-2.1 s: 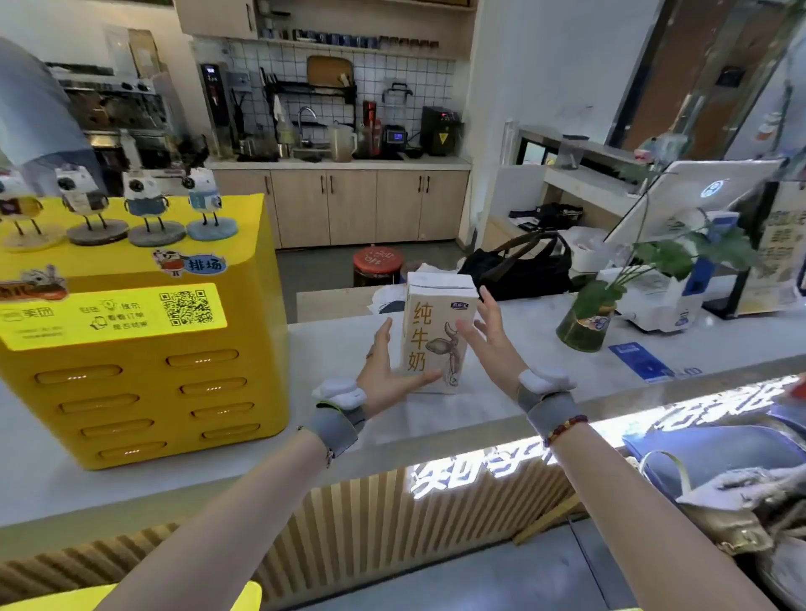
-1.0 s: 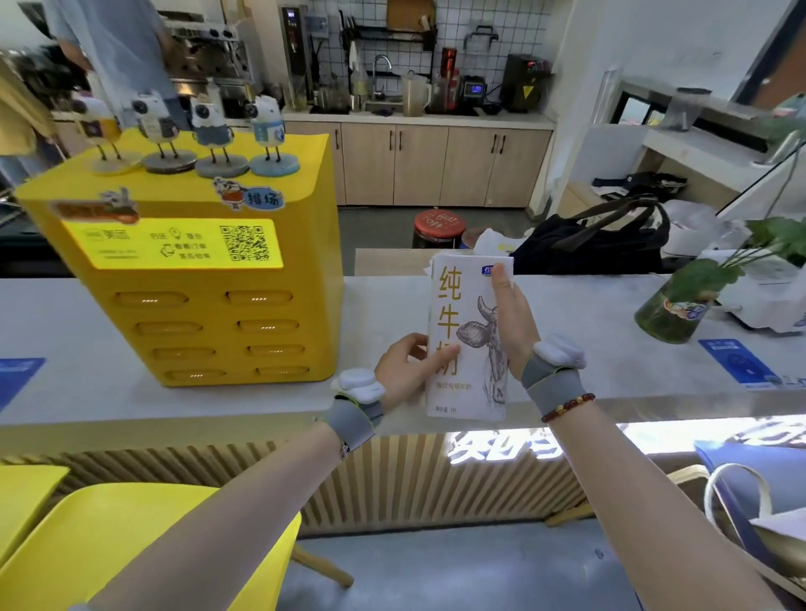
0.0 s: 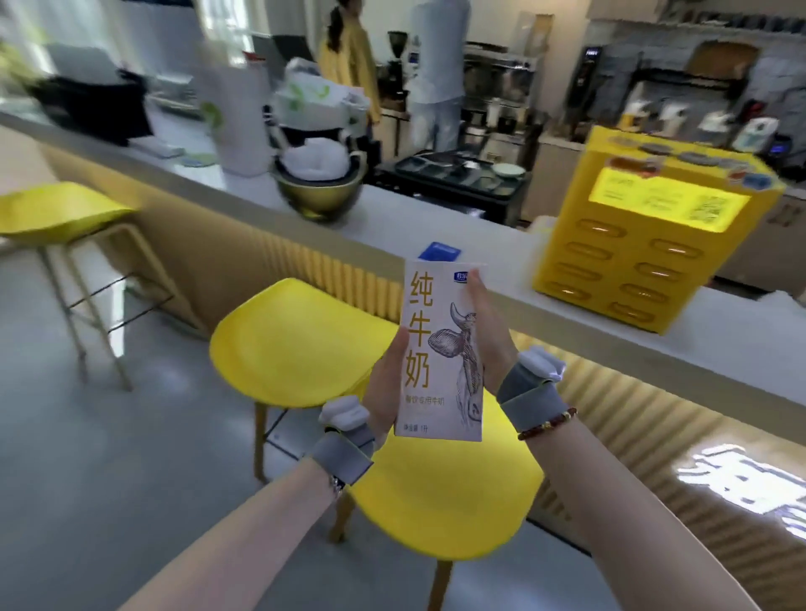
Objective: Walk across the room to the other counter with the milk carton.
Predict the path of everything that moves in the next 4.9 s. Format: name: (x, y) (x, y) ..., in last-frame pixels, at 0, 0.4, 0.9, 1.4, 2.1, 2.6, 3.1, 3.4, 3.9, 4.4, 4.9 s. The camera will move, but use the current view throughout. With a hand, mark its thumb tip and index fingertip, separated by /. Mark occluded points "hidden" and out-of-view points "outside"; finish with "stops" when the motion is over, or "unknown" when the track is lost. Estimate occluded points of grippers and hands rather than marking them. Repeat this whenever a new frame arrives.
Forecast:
white milk carton with cow drawing: (442, 350) (190, 362) outside outside outside outside outside outside outside outside outside
left hand: (391, 326)/(416, 340) (129, 354)/(182, 356) outside outside outside outside outside outside outside outside outside/(2, 54)
right hand: (463, 262)/(429, 292) (168, 272)/(148, 317) outside outside outside outside outside outside outside outside (7, 36)/(8, 46)

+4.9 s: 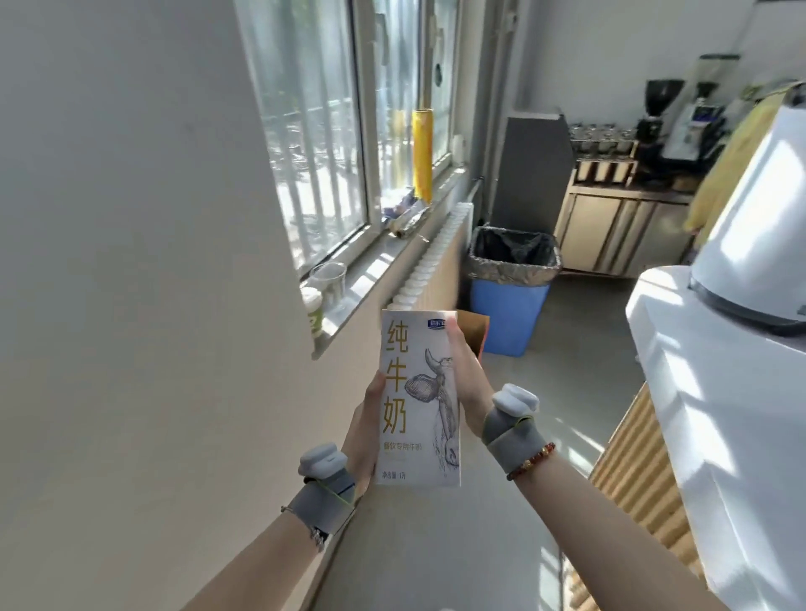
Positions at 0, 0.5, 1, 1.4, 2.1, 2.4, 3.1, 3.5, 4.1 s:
white milk carton with cow drawing: (419, 397) (503, 236) (559, 181) (606, 165) (759, 172) outside outside outside outside
left hand: (393, 370)/(418, 386) (490, 217)/(504, 226) (544, 166)/(556, 175) (598, 147)/(609, 160) (755, 158)/(762, 170) outside outside outside outside
right hand: (442, 316)/(409, 340) (532, 182)/(502, 198) (583, 141)/(567, 156) (637, 137)/(622, 145) (799, 139)/(787, 156) outside outside outside outside

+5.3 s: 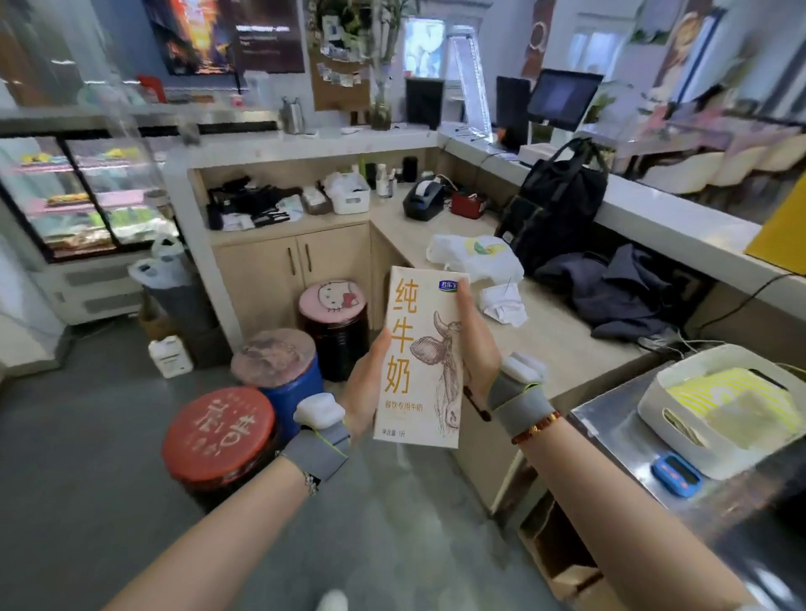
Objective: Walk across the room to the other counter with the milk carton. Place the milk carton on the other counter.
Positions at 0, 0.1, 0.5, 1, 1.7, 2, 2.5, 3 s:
white milk carton with cow drawing: (423, 357) (421, 326) (446, 285) (504, 274) (551, 293) (557, 310) (554, 317) (546, 306)
left hand: (395, 328)/(415, 343) (397, 302)/(416, 319) (430, 263)/(443, 271) (506, 239)/(509, 251) (541, 284)/(554, 280) (542, 305)/(557, 299) (537, 308)/(549, 307) (504, 294)/(515, 293)
right hand: (458, 278)/(419, 306) (454, 262)/(421, 285) (487, 239)/(459, 260) (545, 238)/(522, 248) (562, 295)/(575, 291) (561, 317)/(577, 315) (561, 325)/(579, 322) (553, 322)/(567, 325)

